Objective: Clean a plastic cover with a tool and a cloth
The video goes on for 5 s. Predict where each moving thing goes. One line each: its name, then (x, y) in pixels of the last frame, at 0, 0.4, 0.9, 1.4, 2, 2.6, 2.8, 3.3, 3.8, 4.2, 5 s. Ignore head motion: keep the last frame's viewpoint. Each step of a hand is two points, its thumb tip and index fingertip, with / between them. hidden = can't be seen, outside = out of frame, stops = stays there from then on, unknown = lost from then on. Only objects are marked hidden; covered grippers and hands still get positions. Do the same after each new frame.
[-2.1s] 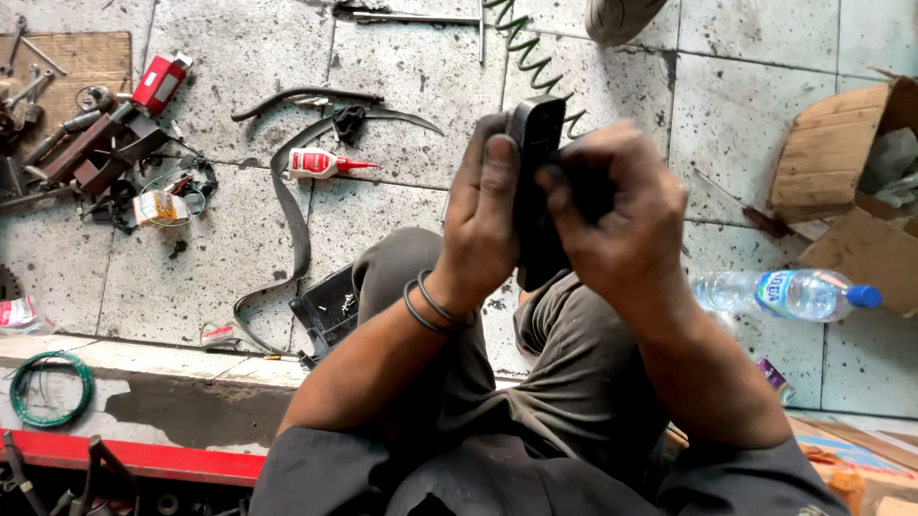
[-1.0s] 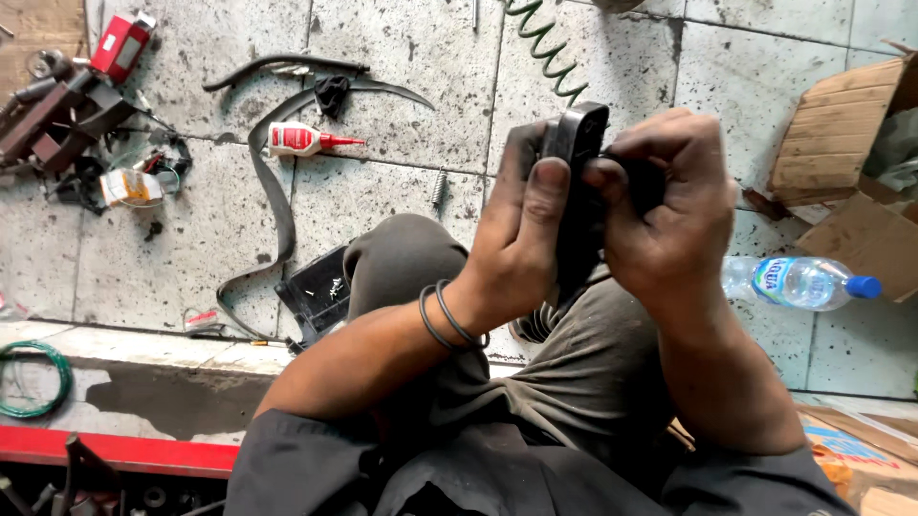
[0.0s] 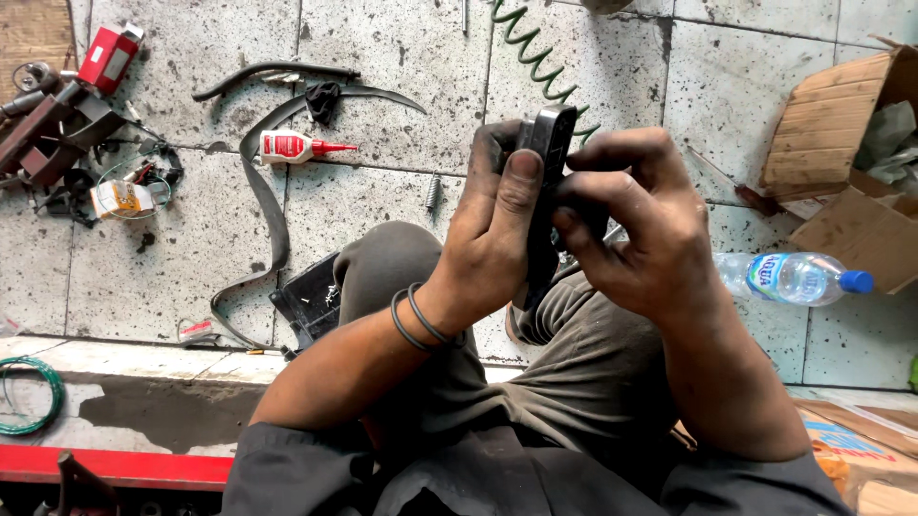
black plastic cover: (545, 204) (550, 210) (528, 196) (543, 201) (554, 212) (546, 211) (553, 201) (554, 204) (530, 208) (594, 190) (586, 197)
small black cloth: (585, 215) (597, 217) (583, 195) (620, 193) (595, 206) (577, 201) (582, 206) (624, 212) (591, 196) (724, 200) (637, 206)
left hand: (523, 158)/(538, 141) (534, 165)/(543, 150) (526, 150)/(530, 142) (529, 149)/(539, 139) (545, 162)/(555, 157) (537, 159)/(543, 157) (550, 160)/(552, 154) (541, 145)/(551, 139) (527, 142)/(544, 135) (574, 124)/(599, 128) (581, 145)/(588, 134)
right hand: (555, 212)/(559, 186) (570, 186)/(580, 180) (578, 193)/(549, 175) (609, 179)/(613, 158) (578, 185)/(584, 171) (571, 184)/(567, 171) (589, 179)/(582, 165) (600, 191)/(602, 172) (561, 180)/(563, 166) (687, 180)/(709, 163) (610, 183)/(616, 174)

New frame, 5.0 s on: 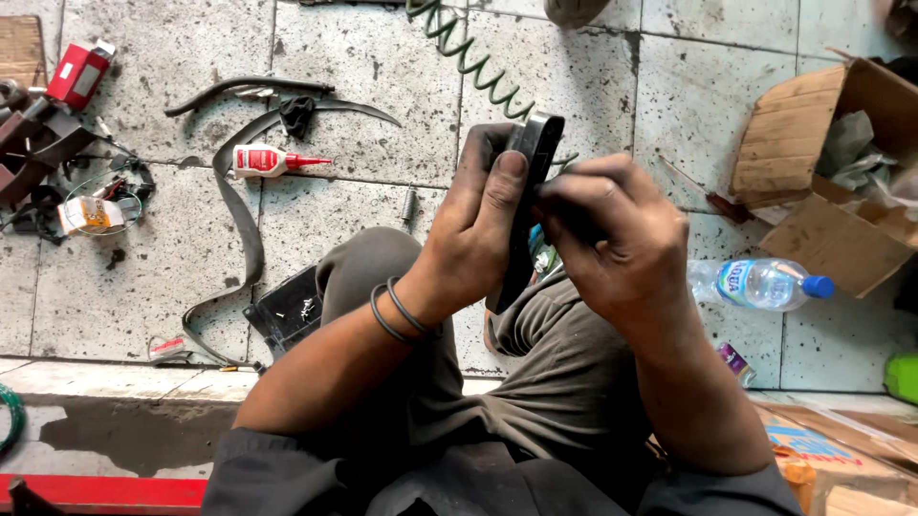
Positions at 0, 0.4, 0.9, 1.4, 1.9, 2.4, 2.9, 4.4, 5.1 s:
black plastic cover: (526, 212) (526, 212) (521, 218) (533, 198) (539, 196) (528, 224) (527, 227) (510, 204) (500, 190)
small black cloth: (574, 221) (566, 227) (566, 228) (563, 234) (579, 225) (604, 227) (612, 214) (536, 259) (574, 239)
left hand: (516, 163)/(528, 151) (518, 166)/(527, 159) (513, 165)/(526, 155) (517, 171)/(529, 154) (535, 176)/(542, 156) (515, 167)/(531, 167) (514, 169)/(533, 169) (495, 153)/(515, 146) (467, 136)/(487, 129)
right hand: (548, 199)/(551, 190) (544, 204)/(554, 189) (534, 206)/(532, 192) (541, 208)/(539, 200) (560, 212)/(568, 198) (581, 201)/(576, 184) (598, 189)/(604, 173) (533, 239)/(528, 208) (546, 227)/(540, 207)

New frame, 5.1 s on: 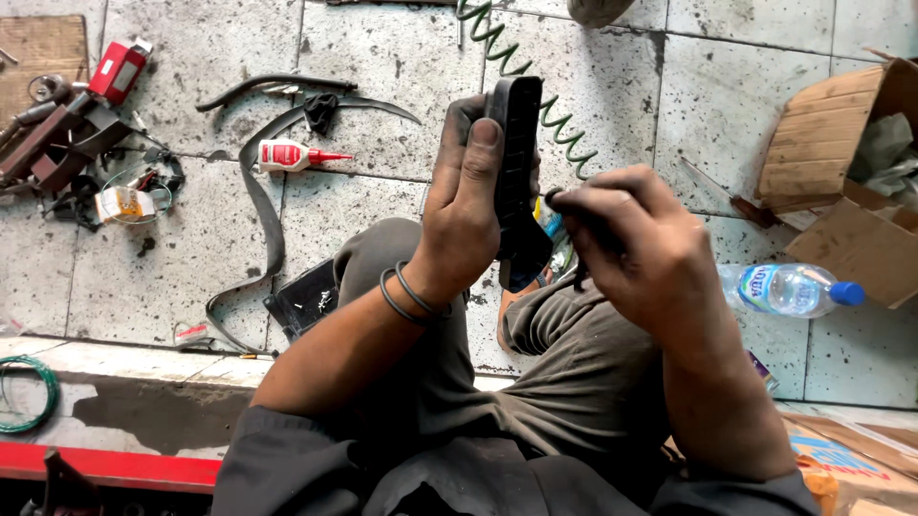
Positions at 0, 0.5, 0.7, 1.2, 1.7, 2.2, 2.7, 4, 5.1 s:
black plastic cover: (518, 182) (495, 173) (494, 173) (479, 177) (443, 165) (416, 156) (418, 169) (398, 193) (397, 174)
small black cloth: (591, 232) (585, 241) (541, 253) (537, 263) (544, 237) (499, 239) (503, 241) (510, 239) (486, 239)
left hand: (486, 127)/(506, 122) (451, 121)/(487, 121) (456, 125)/(487, 113) (431, 126)/(459, 115) (379, 109)/(414, 78) (356, 148)/(376, 88) (388, 159)/(379, 93) (397, 228)/(378, 150) (354, 157)/(352, 118)
right hand: (562, 220)/(557, 200) (546, 237)/(541, 216) (528, 240)/(526, 215) (508, 261)/(498, 229) (511, 246)/(496, 212) (475, 233)/(476, 204) (482, 234)/(481, 200) (483, 246)/(484, 213) (476, 232)/(454, 212)

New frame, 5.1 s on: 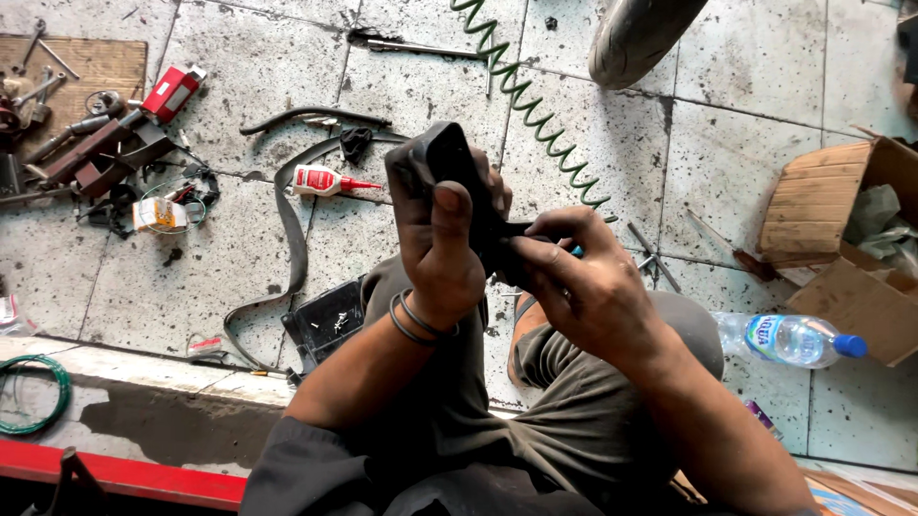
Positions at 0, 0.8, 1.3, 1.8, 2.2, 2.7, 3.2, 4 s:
black plastic cover: (475, 204) (490, 212) (495, 210) (472, 208) (478, 204) (466, 209) (455, 209) (474, 211)
small black cloth: (535, 268) (552, 282) (581, 276) (612, 265) (555, 266) (551, 268) (616, 247) (593, 261)
left hand: (445, 186)/(438, 155) (454, 157)/(473, 151) (462, 162)/(479, 152) (414, 168)/(460, 135) (439, 179)/(449, 150) (426, 190)/(437, 153) (392, 179)/(438, 138) (433, 188)/(447, 149)
right hand: (525, 262)/(508, 242) (538, 263)/(516, 258) (558, 254)/(544, 245) (588, 249)/(593, 240) (536, 251)/(542, 232) (529, 274)/(524, 236) (599, 232)/(611, 213) (586, 233)/(562, 237)

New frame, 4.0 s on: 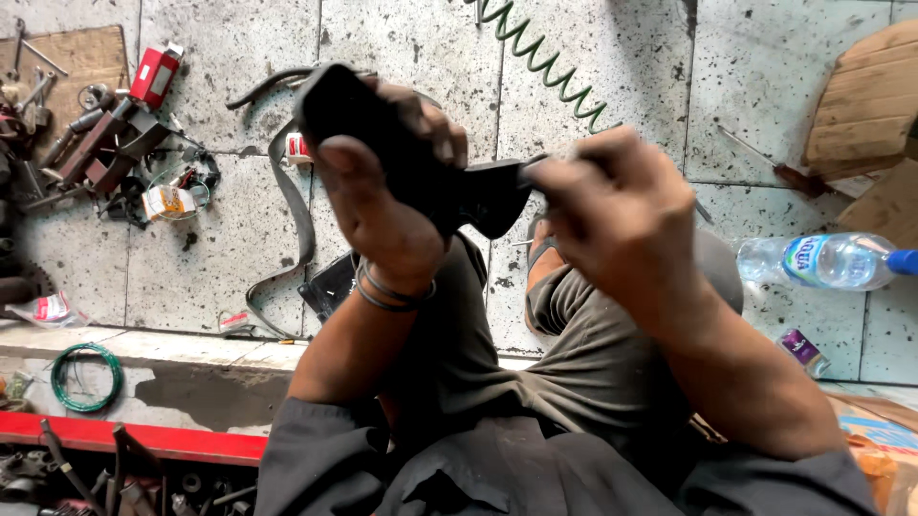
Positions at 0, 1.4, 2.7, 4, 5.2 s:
black plastic cover: (410, 161) (423, 156) (387, 144) (403, 142) (413, 146)
small black cloth: (569, 201) (522, 232) (508, 196) (514, 212) (591, 186)
left hand: (347, 139)/(373, 91) (376, 152)/(391, 105) (314, 129)/(348, 84) (337, 119)/(361, 74) (337, 141)/(378, 81)
right hand: (559, 170)/(532, 177) (511, 249)/(504, 207) (504, 221)/(473, 195) (495, 213)/(473, 196) (570, 186)/(566, 165)

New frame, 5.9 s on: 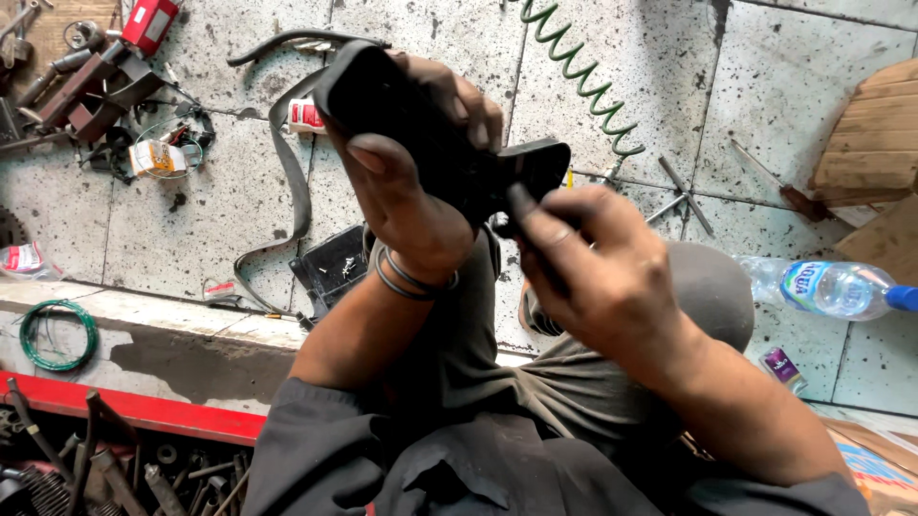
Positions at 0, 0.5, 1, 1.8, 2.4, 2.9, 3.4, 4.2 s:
black plastic cover: (435, 140) (429, 141) (450, 143) (454, 149) (442, 122) (467, 120) (444, 117) (461, 117)
small black cloth: (539, 238) (537, 241) (541, 232) (556, 228) (534, 222) (543, 221) (530, 219) (517, 226)
left hand: (370, 143)/(402, 71) (365, 148)/(388, 79) (402, 151)/(393, 79) (414, 160)/(356, 84) (378, 75)/(395, 54) (418, 83)/(428, 64) (386, 78)/(405, 58) (415, 83)/(419, 37)
right hand: (529, 224)/(524, 182) (522, 231)/(517, 215) (520, 234)/(522, 188) (527, 218)/(562, 178) (514, 220)/(490, 199) (517, 221)/(507, 209) (527, 207)/(490, 184) (510, 229)/(497, 211)

